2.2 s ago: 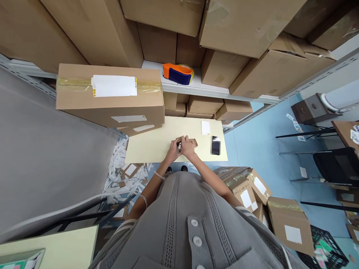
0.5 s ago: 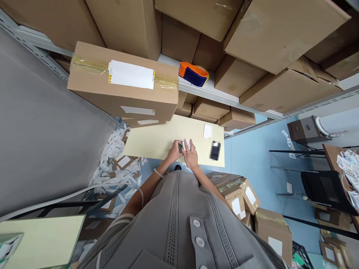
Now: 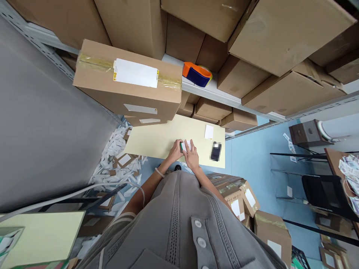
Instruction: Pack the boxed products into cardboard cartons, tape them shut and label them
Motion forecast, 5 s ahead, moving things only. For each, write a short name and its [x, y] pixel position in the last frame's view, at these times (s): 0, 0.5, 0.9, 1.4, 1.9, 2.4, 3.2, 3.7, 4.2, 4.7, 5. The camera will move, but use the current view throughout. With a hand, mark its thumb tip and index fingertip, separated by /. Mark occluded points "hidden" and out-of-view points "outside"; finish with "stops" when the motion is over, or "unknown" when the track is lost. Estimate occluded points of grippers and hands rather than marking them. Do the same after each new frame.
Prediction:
small green and white product box: [184, 147] [184, 148] [184, 144] [181, 137] [169, 132] [164, 132] stops
left hand: [184, 152]/[183, 143] [184, 152]/[183, 143] [184, 150]/[182, 141] [179, 141]/[181, 134] [165, 138]/[167, 128] [151, 139]/[147, 126] outside outside outside unknown
right hand: [184, 151]/[185, 141] [185, 149]/[186, 140] [184, 148]/[184, 139] [180, 142]/[179, 133] [169, 138]/[166, 128] [166, 138]/[166, 127] [168, 162]/[163, 148] [96, 228]/[88, 225] outside outside unknown

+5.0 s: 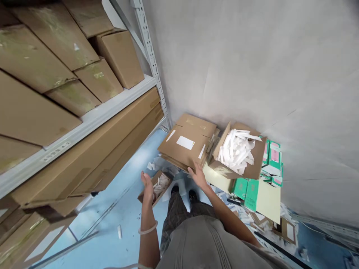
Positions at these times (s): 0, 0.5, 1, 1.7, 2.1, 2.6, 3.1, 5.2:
brown cardboard carton with white labels: [188, 140] [186, 139] [186, 133] [229, 128] [254, 207] outside outside outside
left hand: [145, 175]/[142, 171] [159, 146]/[158, 146] [159, 135]/[159, 139] [165, 122]/[170, 126] [201, 145]/[203, 136] [274, 268]/[268, 245] outside outside
right hand: [189, 167]/[191, 159] [178, 166]/[182, 154] [178, 155]/[180, 140] [225, 148]/[222, 151] outside unknown

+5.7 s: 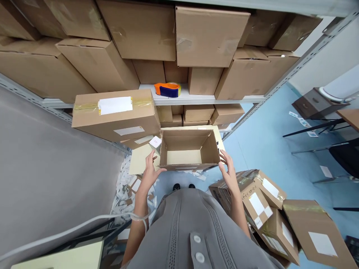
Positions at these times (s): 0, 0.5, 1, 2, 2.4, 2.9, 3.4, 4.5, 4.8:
left hand: [165, 167]/[155, 151] [166, 166]/[159, 148] [162, 168]/[158, 152] [164, 168]/[161, 153] [164, 168]/[160, 153] [164, 167]/[160, 154] [162, 164]/[160, 154] [157, 162]/[160, 154] [158, 159]/[159, 153]
right hand: [220, 163]/[221, 151] [209, 163]/[216, 148] [215, 159]/[217, 148] [220, 160]/[218, 149] [219, 160]/[215, 149] [222, 158]/[212, 150] stops

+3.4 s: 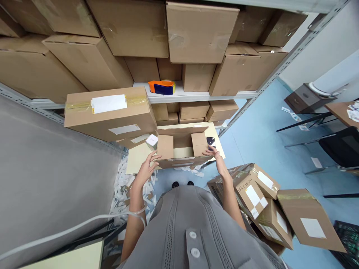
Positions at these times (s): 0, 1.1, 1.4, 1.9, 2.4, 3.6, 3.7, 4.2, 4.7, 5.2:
left hand: [159, 161]/[157, 151] [154, 158]/[157, 151] [155, 156]/[156, 150] [155, 154]/[155, 149] [158, 153]/[156, 149] [160, 150]/[154, 149] [160, 150]/[155, 149] [159, 151]/[155, 149] [159, 150]/[155, 149] [183, 155]/[184, 144]
right hand: [218, 151]/[208, 145] [217, 152]/[208, 146] [217, 151]/[208, 145] [217, 151]/[213, 142] [217, 152]/[213, 143] [209, 143]/[208, 134] [201, 139]/[201, 128] [186, 141]/[185, 131] [185, 153]/[186, 142] [186, 153]/[186, 142]

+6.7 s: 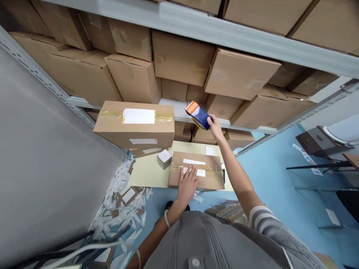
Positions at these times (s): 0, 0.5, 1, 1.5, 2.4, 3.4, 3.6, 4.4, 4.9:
orange and blue tape dispenser: [199, 115] [227, 166] [224, 170] [222, 172] [218, 173] [192, 174] [192, 173] [195, 171] [203, 171]
left hand: [198, 180]/[199, 168] [201, 180]/[201, 168] [200, 167]/[203, 167] [203, 160]/[207, 167] [206, 167]/[202, 168] [175, 168]/[171, 173] [175, 168]/[173, 172] [180, 163]/[177, 160] [181, 164]/[179, 158]
right hand: [207, 117]/[205, 118] [232, 154]/[231, 162] [228, 157]/[231, 166] [227, 158]/[231, 166] [223, 159]/[228, 168] [200, 160]/[207, 167] [200, 159]/[207, 167] [198, 157]/[204, 166] [201, 156]/[209, 165]

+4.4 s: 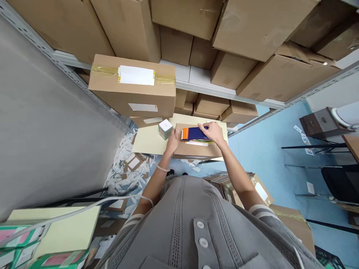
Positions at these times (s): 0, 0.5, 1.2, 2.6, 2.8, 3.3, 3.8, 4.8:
orange and blue tape dispenser: [195, 134] [199, 135] [187, 130] [209, 134] [213, 133] [211, 133] [215, 134] [208, 143]
right hand: [198, 124]/[204, 133] [202, 124]/[209, 133] [190, 117]/[198, 127] [214, 121]/[219, 132] [213, 122]/[219, 132] [212, 123]/[217, 131] [214, 124]/[220, 131] [210, 135]/[215, 143]

